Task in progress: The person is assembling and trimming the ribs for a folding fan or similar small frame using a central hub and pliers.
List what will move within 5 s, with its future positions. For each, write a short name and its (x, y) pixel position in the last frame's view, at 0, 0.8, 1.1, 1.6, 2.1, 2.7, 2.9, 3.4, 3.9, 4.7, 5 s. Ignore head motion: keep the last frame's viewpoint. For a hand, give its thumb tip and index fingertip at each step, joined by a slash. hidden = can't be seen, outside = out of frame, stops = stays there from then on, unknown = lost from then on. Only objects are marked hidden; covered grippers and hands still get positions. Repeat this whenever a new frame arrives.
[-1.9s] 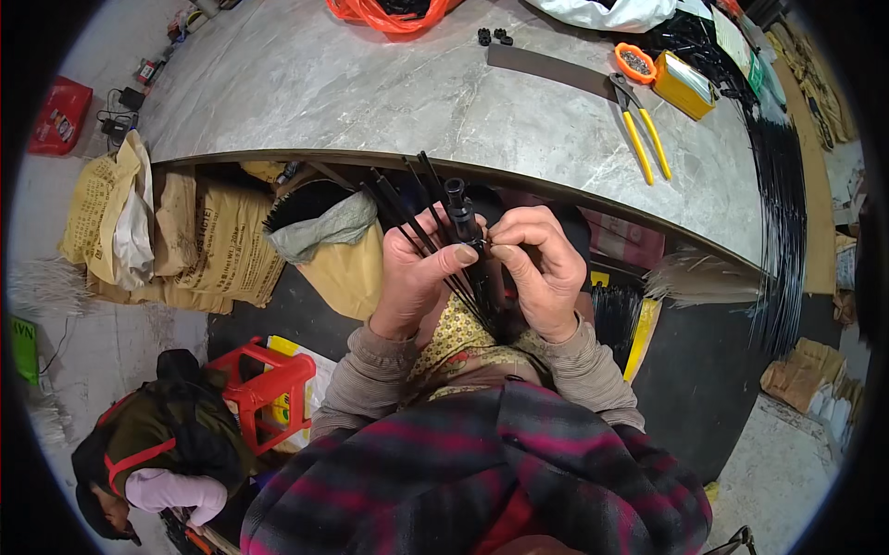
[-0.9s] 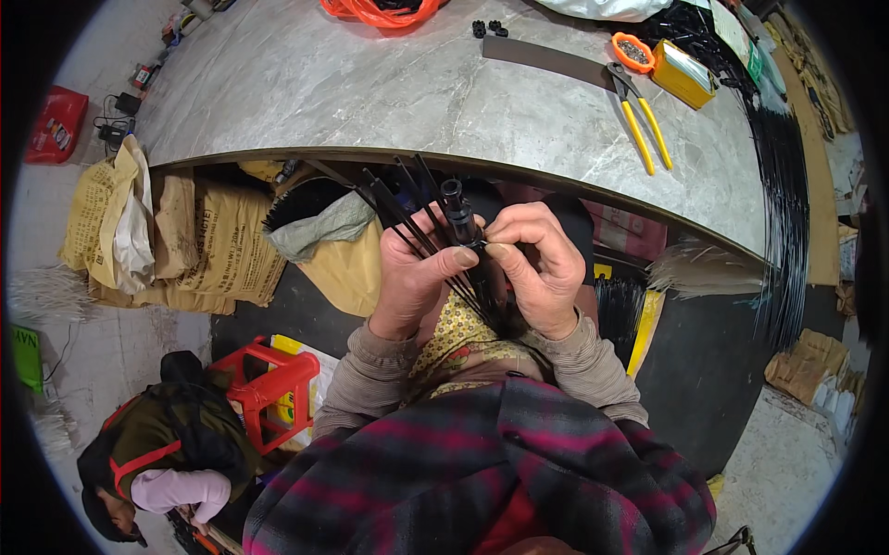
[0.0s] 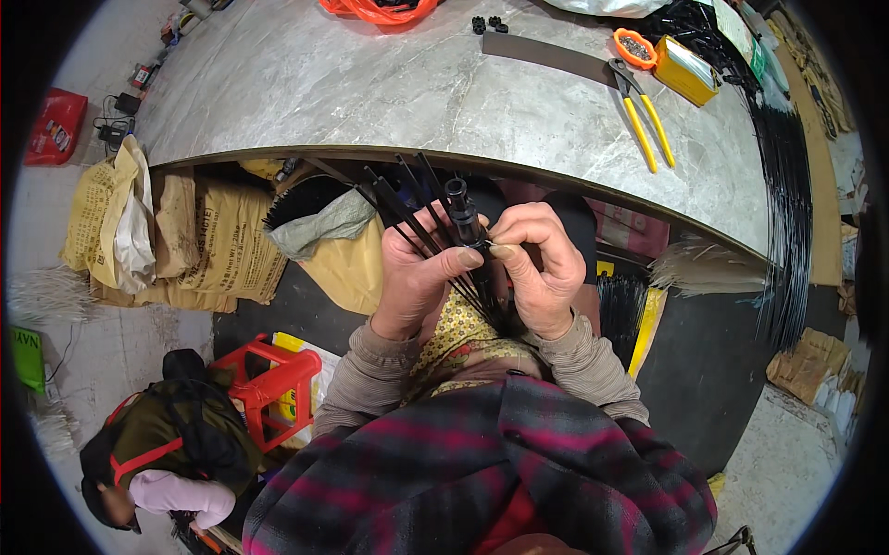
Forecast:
bundle of black ribs: (460, 275) (464, 276) (465, 275) (468, 275) (464, 275) (462, 256) (461, 257) (448, 260) (453, 270) (459, 270) (464, 271)
yellow-handled pliers: (639, 110) (639, 110) (639, 110) (639, 110) (639, 110) (639, 110) (639, 110) (622, 169) (530, 273) stops
left hand: (479, 256)/(470, 220) (480, 260)/(469, 222) (484, 260)/(472, 224) (486, 259)/(473, 221) (481, 260)/(471, 222) (461, 246)/(447, 209) (455, 233)/(451, 203) (456, 235)/(453, 207) (469, 248)/(463, 211) (474, 254)/(466, 213) (477, 257)/(468, 213)
right hand: (490, 247)/(500, 241) (492, 245)/(502, 238) (494, 243)/(504, 236) (493, 242)/(503, 235) (494, 247)/(500, 236) (478, 245)/(486, 222) (597, 135)/(629, 101) (624, 186)/(606, 178) (546, 296)/(535, 285) (550, 309)/(537, 298) (550, 311)/(530, 292)

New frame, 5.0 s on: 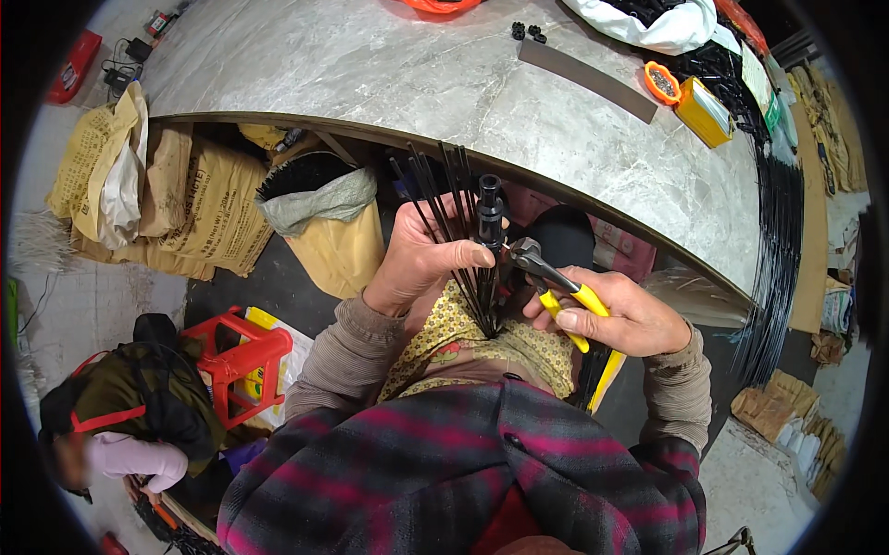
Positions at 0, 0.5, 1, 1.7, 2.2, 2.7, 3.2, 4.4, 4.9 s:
bundle of black ribs: (476, 272) (479, 276) (478, 272) (481, 280) (470, 276) (445, 260) (460, 262) (405, 247) (424, 242)
yellow-handled pliers: (558, 287) (561, 289) (564, 286) (587, 287) (563, 283) (537, 270) (540, 274) (686, 169) (688, 187)
left hand: (493, 260)/(488, 215) (499, 264)/(498, 225) (501, 258)/(496, 217) (504, 260)/(502, 229) (491, 252)/(486, 222) (445, 228)/(453, 202) (464, 238)/(460, 204) (360, 198)/(387, 183) (449, 252)/(451, 238)
right hand: (559, 322)/(538, 301) (562, 325)/(544, 307) (555, 315)/(548, 309) (587, 321)/(588, 308) (553, 311)/(570, 310) (526, 287)/(516, 283) (532, 296)/(532, 292) (673, 166)/(695, 173) (596, 239)/(600, 227)

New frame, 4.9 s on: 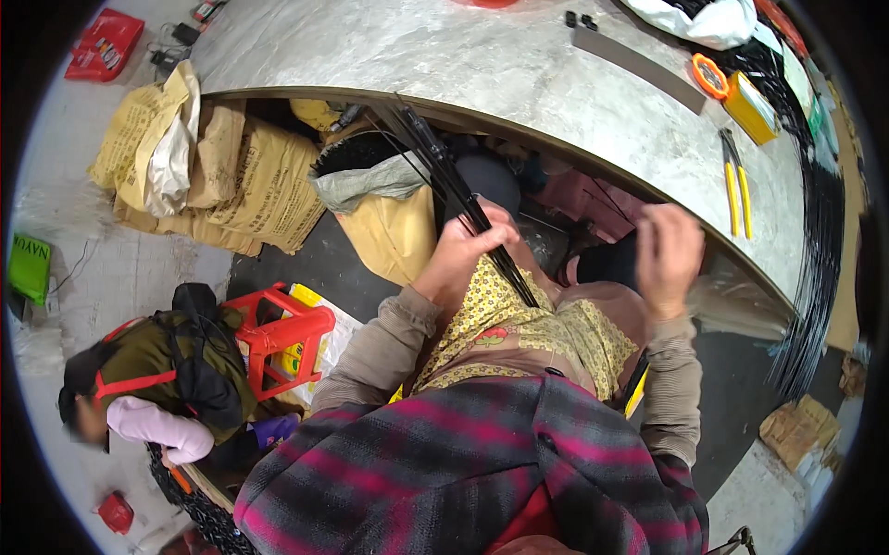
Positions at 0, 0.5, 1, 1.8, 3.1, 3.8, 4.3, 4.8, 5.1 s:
bundle of black ribs: (476, 218) (450, 165) (675, 266) (648, 371) (680, 231) (676, 266) (689, 268) (694, 286) (693, 287)
left hand: (501, 229)/(503, 215) (444, 141)/(447, 142) (623, 253)/(631, 254) (592, 372)/(602, 352) (703, 181)/(707, 171) (716, 190)/(716, 162) (713, 187)/(707, 146) (715, 222)/(714, 168) (711, 240)/(710, 179)
right hand: (646, 223)/(651, 211) (544, 315)/(546, 300) (820, 394)/(785, 384) (752, 372)/(678, 389) (624, 217)/(608, 245) (678, 251)/(700, 235) (724, 264)/(726, 233) (736, 282)/(731, 249) (734, 278)/(744, 250)

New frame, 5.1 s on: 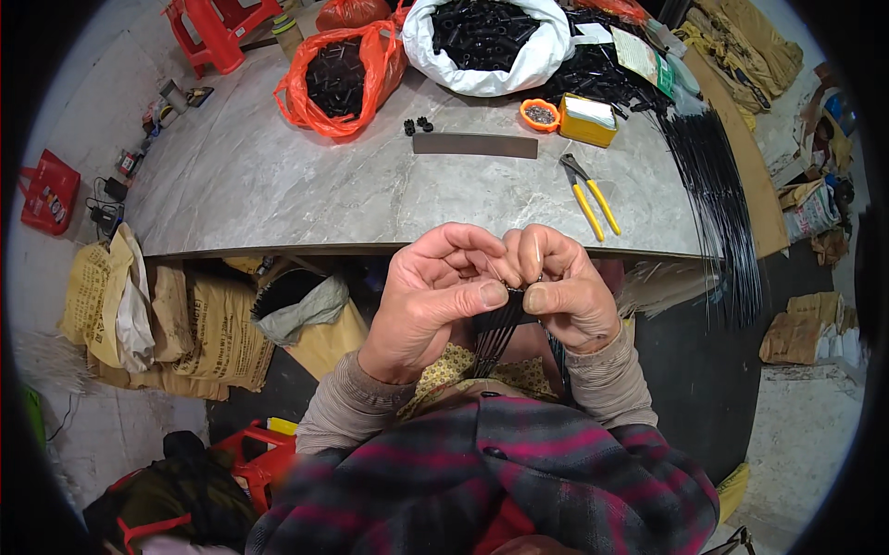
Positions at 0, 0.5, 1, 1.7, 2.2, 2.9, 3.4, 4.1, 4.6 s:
bundle of black ribs: (496, 326) (495, 304) (496, 292) (494, 295) (492, 294) (492, 298) stops
left hand: (496, 290)/(490, 245) (490, 260)/(471, 242) (488, 246)/(476, 222) (497, 266)/(481, 212) (491, 253)/(497, 237) (493, 258)/(502, 244) (493, 260)/(499, 238) (492, 258)/(493, 232) (486, 264)/(481, 221)
right hand: (526, 305)/(536, 279) (521, 250)/(530, 249) (533, 236)/(518, 222) (522, 259)/(527, 207) (515, 250)/(517, 217) (515, 261)/(510, 230) (502, 275)/(507, 222) (512, 259)/(514, 233) (514, 254)/(511, 239)

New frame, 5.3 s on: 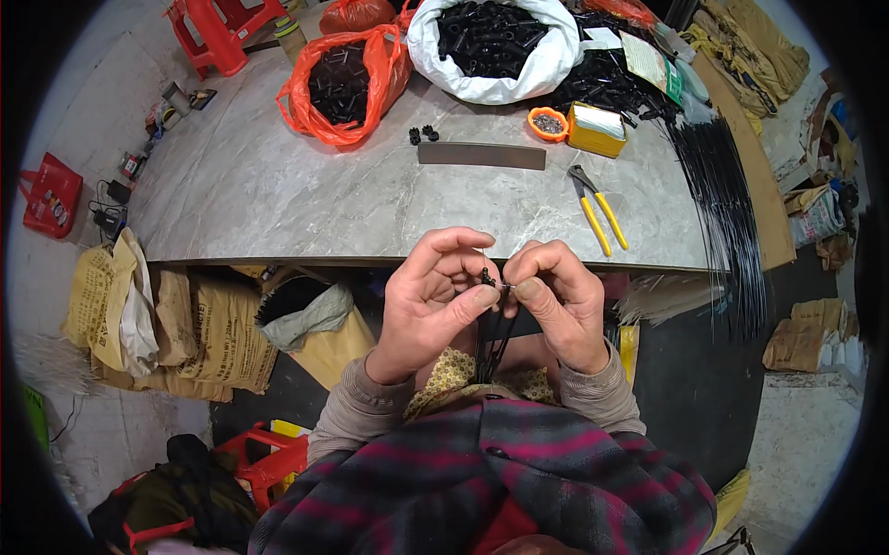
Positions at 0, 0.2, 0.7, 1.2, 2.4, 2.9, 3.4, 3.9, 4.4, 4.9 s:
bundle of black ribs: (492, 330) (490, 330) (483, 335) (490, 327) (493, 296) (475, 274) (461, 269) (457, 281) (480, 292) (483, 310)
small black notched hub: (433, 136) (433, 136) (433, 136) (433, 136) (433, 136) (433, 136) (432, 135) (451, 120) (499, 190) (501, 227)
left hand: (490, 293)/(477, 232) (491, 291)/(481, 234) (478, 291)/(478, 251) (503, 300)/(491, 235) (485, 254)/(491, 246) (470, 231)/(478, 226) (465, 229)/(476, 222) (462, 235)/(473, 226) (484, 243)/(477, 206) (495, 253)/(480, 210)
right hand: (520, 285)/(518, 280) (521, 282)/(517, 283) (523, 289)/(519, 290) (521, 276)/(521, 273) (501, 252)/(508, 236) (498, 201)/(491, 198) (436, 136)/(443, 132) (446, 119)/(455, 120) (508, 167)/(495, 193) (510, 207)/(495, 220)

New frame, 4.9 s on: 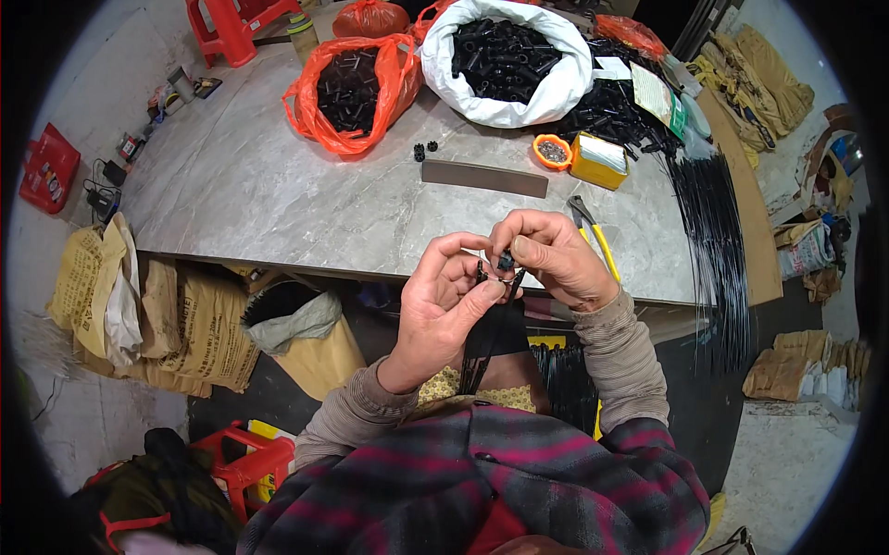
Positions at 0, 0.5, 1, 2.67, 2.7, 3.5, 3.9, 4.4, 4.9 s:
bundle of black ribs: (481, 340) (472, 341) (473, 339) (466, 342) (466, 342) (460, 337) (457, 337) stops
small black notched hub: (506, 261) (494, 271) (496, 275) (482, 275) (482, 275) (453, 279) (440, 278) (438, 282) (434, 284)
left hand: (497, 285)/(486, 241) (487, 288)/(475, 243) (487, 291)/(474, 244) (481, 292)/(463, 244) (481, 293)/(463, 244) (452, 299)/(455, 264) (441, 296)/(437, 263) (431, 296)/(430, 264) (429, 302)/(434, 272)
right hand: (516, 243)/(499, 252) (508, 264)/(488, 261) (510, 283)/(494, 266) (494, 263)/(476, 265) (493, 263)/(476, 266) (467, 273)/(473, 261) (458, 303)/(470, 287) (445, 310)/(454, 294) (447, 310)/(451, 296)

